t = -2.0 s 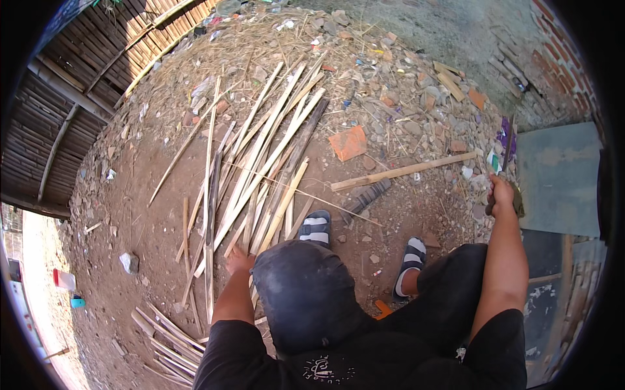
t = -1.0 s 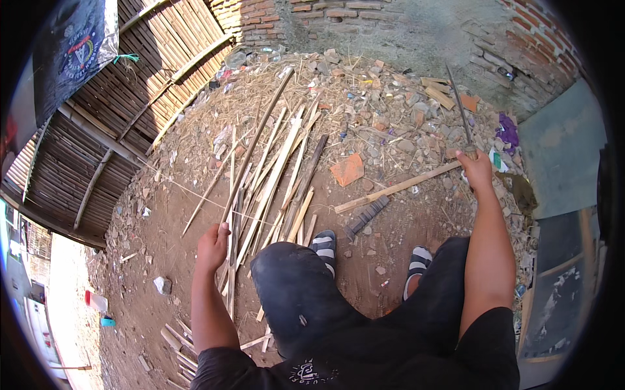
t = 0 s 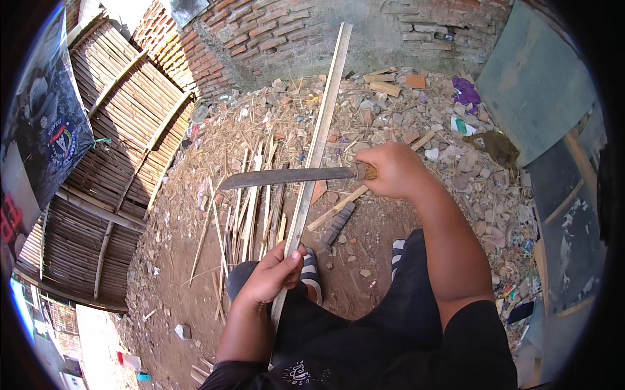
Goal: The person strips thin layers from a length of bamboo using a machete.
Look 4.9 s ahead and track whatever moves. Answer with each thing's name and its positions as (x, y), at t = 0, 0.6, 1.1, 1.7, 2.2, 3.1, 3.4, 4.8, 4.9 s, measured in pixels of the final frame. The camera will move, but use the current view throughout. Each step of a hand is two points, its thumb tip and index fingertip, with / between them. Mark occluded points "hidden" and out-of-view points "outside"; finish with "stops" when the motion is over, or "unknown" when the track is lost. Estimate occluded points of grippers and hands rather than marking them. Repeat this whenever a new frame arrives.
machete: (296, 175) (318, 158) (309, 162) (311, 159) (302, 163) (312, 156) (314, 164) (309, 167) (308, 167)
long flat bamboo strip: (311, 175) (274, 185) (246, 192) (246, 192) (239, 195) (251, 198) (252, 201) stops
left hand: (296, 250)/(305, 253) (266, 239)/(282, 244) (247, 238)/(261, 241) (258, 240)/(263, 240) (267, 243)/(254, 244) (247, 237)/(247, 236) stops
right hand: (369, 180)/(364, 166) (386, 166)/(383, 151) (377, 164)/(379, 151) (377, 161)/(378, 149) (371, 168)/(371, 156) (383, 156)/(379, 146) (381, 161)/(381, 153) (379, 159)/(371, 149) (379, 158)/(370, 148)

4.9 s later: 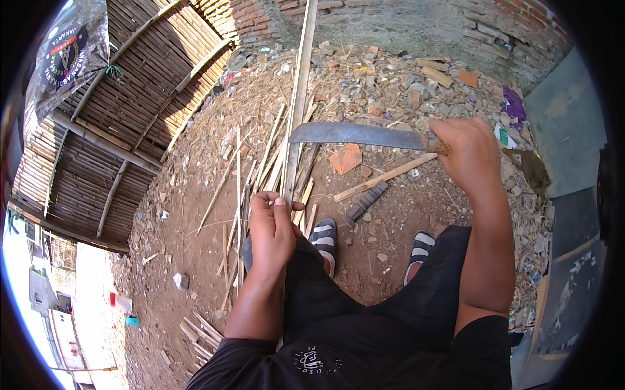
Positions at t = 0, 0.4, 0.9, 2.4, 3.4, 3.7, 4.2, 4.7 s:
machete: (367, 135) (366, 138) (358, 138) (355, 150) (372, 133) (388, 131) (397, 111) (407, 86)
long flat bamboo strip: (292, 161) (295, 164) (322, 162) (306, 206) (322, 226) (316, 247) (284, 257) (277, 199)
left hand: (279, 199)/(280, 198) (284, 201)/(278, 196) (312, 204)/(315, 205) (296, 252)/(288, 263) (313, 270)/(311, 279) (292, 292)/(296, 303) (244, 316)/(250, 328) (240, 219)/(231, 215)
right hand: (444, 146)/(438, 133) (443, 144)/(440, 142) (419, 148)/(416, 148) (412, 166)/(404, 158) (422, 156)/(416, 147) (432, 153)/(427, 143) (458, 144)/(464, 142) (420, 139)/(424, 134)

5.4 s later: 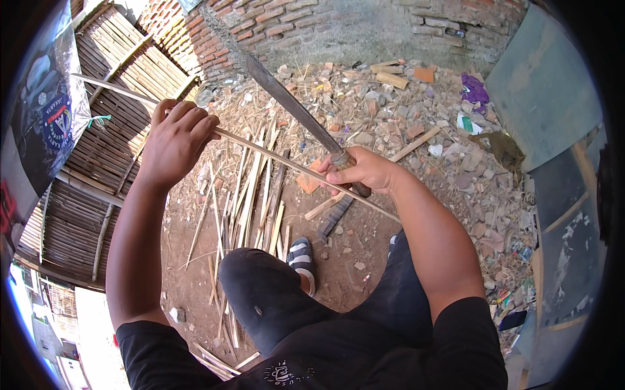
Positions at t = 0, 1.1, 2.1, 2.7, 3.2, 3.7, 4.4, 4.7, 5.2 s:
machete: (298, 110) (412, 62) (394, 61) (341, 105) (340, 123) (337, 123) (320, 110) (323, 114) (310, 120)
long flat bamboo strip: (244, 143) (344, 83) (341, 92) (256, 127) (265, 125) (262, 129) (302, 166) (296, 185) (288, 188)
thin bamboo sliver: hidden hidden hidden hidden hidden (294, 146) (299, 184) (283, 201) (279, 201)
left hand: (211, 134)/(212, 121) (349, 177)/(373, 178) (331, 178)/(340, 188) (265, 182)/(270, 178) (277, 186)/(275, 180) (280, 189)/(277, 184) (229, 221)/(282, 240) (217, 266)/(259, 280) (218, 284)/(252, 296)
right hand: (327, 180)/(322, 171) (363, 120)/(368, 115) (352, 122)/(353, 114) (378, 136)/(385, 120) (379, 144)/(383, 127) (378, 141)/(379, 124) (381, 134)/(380, 116) (381, 139)/(380, 126) (368, 148)/(367, 132)

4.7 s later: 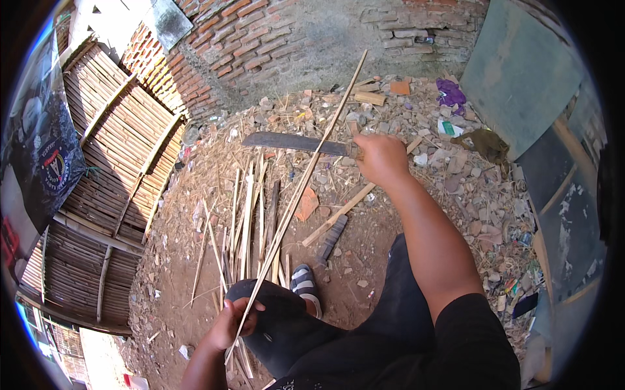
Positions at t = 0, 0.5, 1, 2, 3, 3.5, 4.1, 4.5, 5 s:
machete: (305, 143) (294, 151) (291, 161) (323, 142) (330, 129) (373, 124) (410, 127) (400, 122) (396, 130)
long flat bamboo strip: (288, 214) (280, 219) (281, 227) (289, 244) (274, 245) (238, 237) (225, 228) (231, 239) (267, 248)
thin bamboo sliver: (278, 232) (274, 232) (263, 240) (280, 277) (354, 279) (334, 311) stops
left hand: (222, 299)/(265, 309) (225, 316)/(260, 325) (241, 327)/(257, 336) (238, 356)/(248, 362) (209, 357)/(202, 370) (207, 356)/(205, 370) (230, 360)/(230, 371) (259, 371)/(252, 376) (287, 369)/(280, 365)
right hand: (362, 159)/(360, 147) (352, 170)/(348, 154) (353, 170)/(345, 161) (372, 163)/(365, 148) (371, 158)/(375, 143) (377, 156)/(385, 153) (389, 143)/(388, 144) (380, 146)/(380, 145) (378, 154)/(379, 155)

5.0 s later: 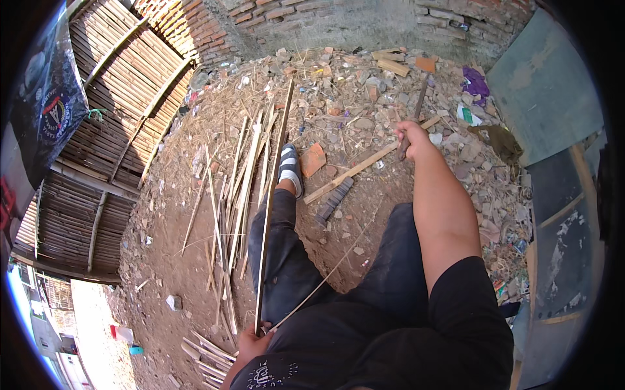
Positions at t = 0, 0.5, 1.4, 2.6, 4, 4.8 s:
machete: (420, 102) (427, 105) (431, 98) (400, 91) (327, 93) (311, 110)
long flat bamboo strip: (269, 200) (277, 197) (183, 211) (212, 145) (332, 120) (331, 123)
thin bamboo sliver: (332, 271) (332, 267) (303, 247) hidden hidden hidden
left hand: (274, 330)/(268, 325) (287, 316)/(277, 313) (227, 294)/(239, 287) (215, 164)/(231, 175) (292, 183)/(277, 186) (291, 183)/(275, 186)
right hand: (398, 122)/(398, 124) (407, 120)/(407, 121) (410, 113)/(409, 113) (389, 115)/(398, 116) (369, 136)/(373, 118) (357, 143)/(361, 127)

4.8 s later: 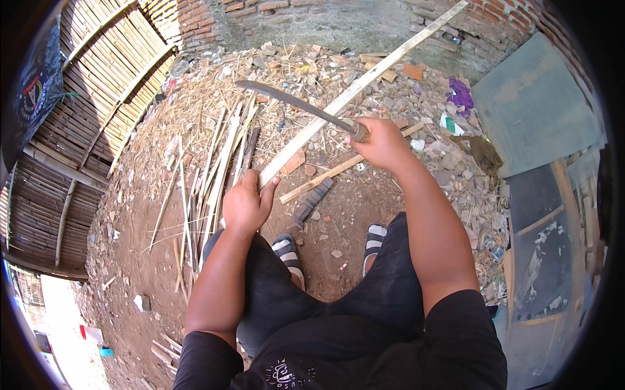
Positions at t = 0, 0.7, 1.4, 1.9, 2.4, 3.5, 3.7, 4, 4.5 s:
machete: (303, 104) (290, 127) (281, 164) (289, 147) (282, 142) (276, 175) (313, 98) (319, 102) (357, 72)
left hand: (275, 182)/(256, 184) (286, 187)/(271, 195) (280, 182)/(265, 192) stops
right hand: (349, 144)/(353, 128) (343, 156)/(351, 140) (339, 164)/(346, 150) (349, 159)/(350, 142) (337, 159)/(344, 144) (340, 171)/(337, 159) (356, 141)/(363, 125) (358, 144)/(366, 125) (374, 126)/(386, 114)

